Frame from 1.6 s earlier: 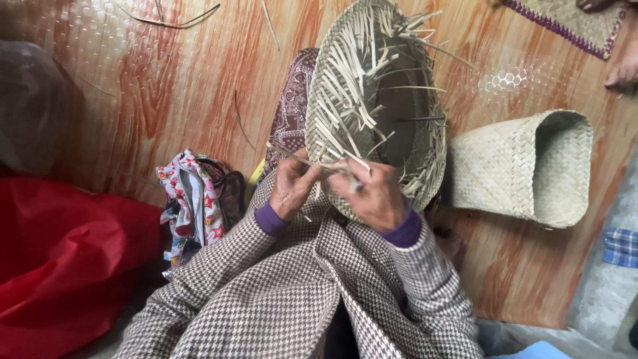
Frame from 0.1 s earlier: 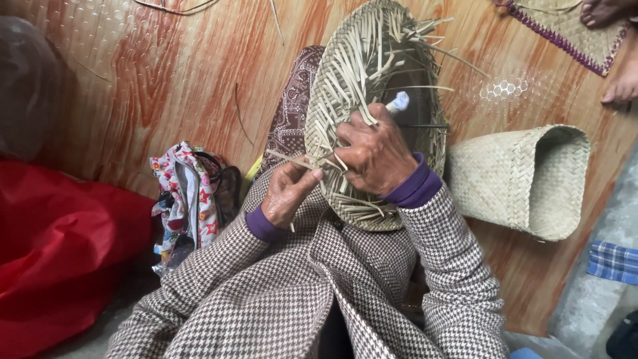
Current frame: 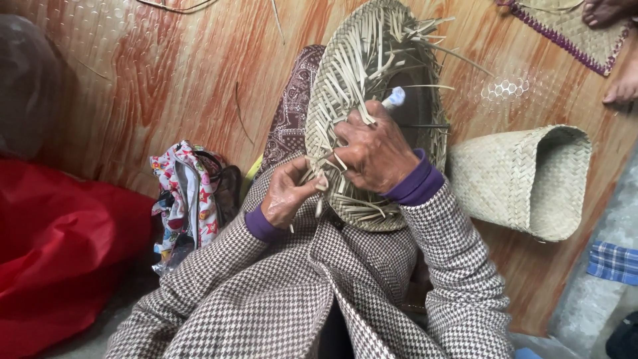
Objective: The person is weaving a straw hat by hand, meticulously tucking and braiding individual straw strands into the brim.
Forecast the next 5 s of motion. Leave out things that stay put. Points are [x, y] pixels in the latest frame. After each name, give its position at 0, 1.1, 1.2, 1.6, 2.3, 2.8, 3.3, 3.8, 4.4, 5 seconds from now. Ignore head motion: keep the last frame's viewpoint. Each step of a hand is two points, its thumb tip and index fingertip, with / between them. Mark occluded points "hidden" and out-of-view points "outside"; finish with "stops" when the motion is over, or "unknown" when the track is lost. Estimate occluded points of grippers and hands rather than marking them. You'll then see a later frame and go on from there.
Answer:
unfinished woven straw hat: [377, 112] [376, 113] [376, 113] [375, 112] [375, 116] [365, 148] [354, 148] [358, 150] stops
weaving awl with blue-white wrapped handle: [382, 112] [370, 112] [365, 115] [365, 119] [352, 133] [352, 133] [352, 133] [337, 129] [351, 143] [353, 146]
left hand: [332, 181]/[326, 177] [324, 178]/[324, 178] [324, 179]/[323, 179] [313, 170]/[315, 168] [327, 182]/[324, 179] [304, 187]/[298, 180] [270, 168]/[263, 144] [266, 177]/[279, 182] [281, 197]/[282, 190] [286, 175]/[278, 165]
right hand: [345, 157]/[348, 160] [337, 164]/[332, 160] [336, 167]/[337, 162] [323, 167]/[336, 163] [436, 123]/[415, 114] [420, 149]/[397, 151] [447, 166]/[463, 160] [322, 150]/[305, 148] [319, 153]/[307, 149] [316, 155]/[309, 148]

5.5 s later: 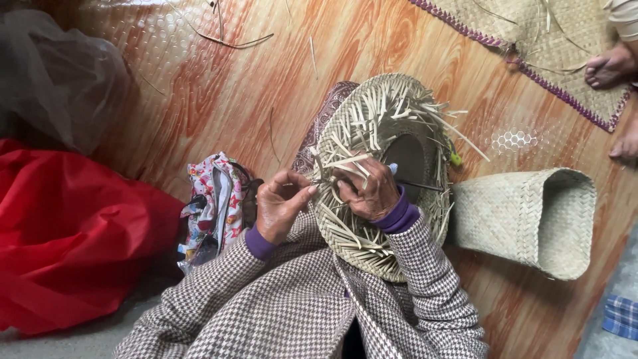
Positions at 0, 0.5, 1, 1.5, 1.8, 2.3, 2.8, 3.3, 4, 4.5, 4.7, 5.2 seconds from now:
weaving awl with blue-white wrapped handle: [378, 172] [379, 171] [379, 171] [379, 172] [379, 173] [379, 171] [380, 171] [379, 171] [391, 173] [403, 183] [402, 184] [425, 155]
left hand: [318, 188]/[310, 184] [320, 199]/[320, 193] [319, 203]/[321, 198] [319, 190]/[313, 182] [321, 186]/[314, 179] [321, 186]/[315, 180] [323, 184]/[318, 177] [325, 186]/[320, 181] [325, 183]/[312, 169] [323, 187]/[309, 167] [311, 173]/[300, 156] [336, 191]/[324, 186]
right hand: [341, 180]/[338, 173] [339, 180]/[338, 170] [341, 179]/[339, 168] [339, 178]/[337, 168] [340, 177]/[336, 166] [338, 176]/[335, 166] [341, 178]/[337, 166] [338, 178]/[336, 172] [355, 179]/[328, 173] [366, 173]/[356, 174] [366, 177]/[357, 179] [426, 157]/[427, 136]

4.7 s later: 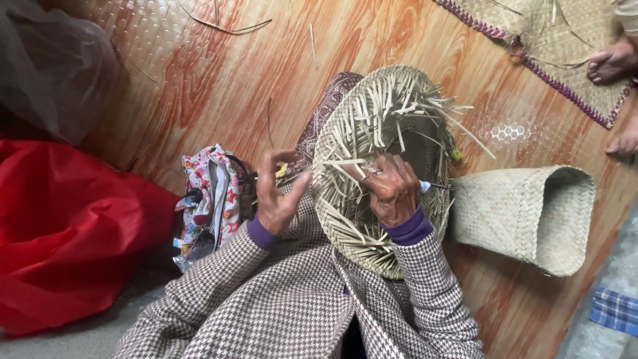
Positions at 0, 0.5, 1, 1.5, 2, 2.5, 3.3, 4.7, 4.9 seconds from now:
weaving awl with blue-white wrapped handle: [404, 182] [429, 152] [363, 235] hidden hidden hidden hidden hidden hidden
left hand: [310, 168]/[299, 150] [336, 187]/[323, 182] [311, 174]/[315, 180] [318, 173]/[319, 184] [319, 172]/[319, 185] [332, 172]/[326, 185] [318, 174]/[321, 178] [320, 177]/[324, 179] [320, 178]/[321, 183]
right hand: [366, 172]/[356, 173] [428, 153]/[431, 132] [343, 229]/[321, 214] [350, 212]/[331, 188] [351, 212]/[332, 186] [347, 208]/[330, 184] stops

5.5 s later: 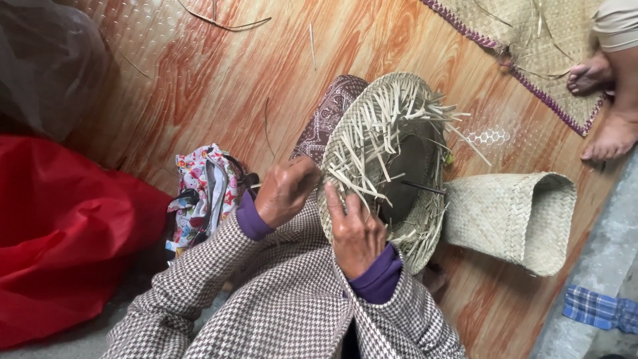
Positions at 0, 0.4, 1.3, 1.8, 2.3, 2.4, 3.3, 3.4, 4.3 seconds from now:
left hand: [318, 177]/[317, 177] [318, 174]/[319, 182] [322, 179]/[322, 185] [327, 182]/[326, 182] [330, 187]/[329, 188] [331, 188]/[330, 189] [329, 185]/[329, 184] [325, 179]/[326, 184] [324, 178]/[326, 185]
right hand: [346, 209]/[331, 182] [342, 198]/[327, 181] [350, 206]/[332, 180] [351, 213]/[339, 185] [362, 227]/[346, 191] [368, 225]/[347, 191] [359, 211]/[345, 182] [348, 206]/[336, 185] [348, 212]/[335, 183]

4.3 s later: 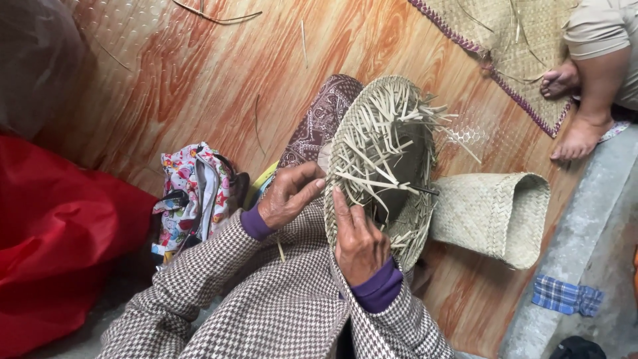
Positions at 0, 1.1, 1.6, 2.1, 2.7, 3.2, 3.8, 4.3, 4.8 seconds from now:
left hand: [325, 181]/[326, 187] [330, 182]/[329, 193] [329, 190]/[330, 194] [337, 187]/[339, 188] [335, 188]/[335, 188] [333, 188]/[331, 191] [328, 182]/[328, 185] stops
right hand: [347, 213]/[336, 185] [368, 213]/[346, 193] [374, 215]/[352, 202] [382, 205]/[358, 197] [374, 199]/[354, 192] [348, 202]/[338, 188] [367, 212]/[353, 194] [358, 212]/[344, 195] [357, 208]/[341, 192]

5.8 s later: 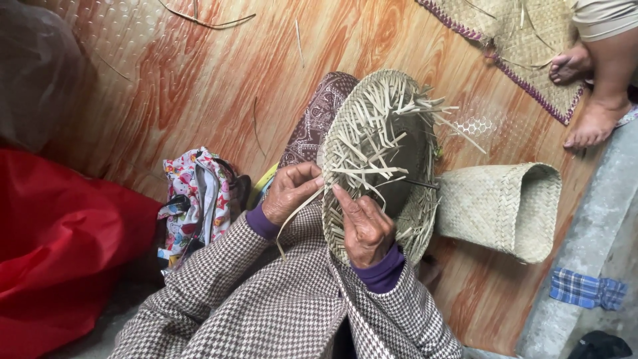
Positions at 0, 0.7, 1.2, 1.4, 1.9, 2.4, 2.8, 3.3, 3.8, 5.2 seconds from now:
left hand: [325, 180]/[324, 184] [320, 181]/[321, 185] [318, 185]/[317, 188] [300, 174]/[312, 174] [314, 190]/[314, 186] [306, 185]/[306, 183] [315, 181]/[313, 177] [326, 177]/[326, 166] [325, 175]/[325, 161] [322, 163]/[309, 175]
right hand: [348, 200]/[335, 188] [354, 201]/[329, 183] [334, 194]/[327, 183] [335, 194]/[329, 182] [335, 195]/[327, 183] [335, 193]/[329, 183] [337, 195]/[329, 185] [338, 195]/[330, 184] [339, 197]/[334, 187] [361, 223]/[338, 203]

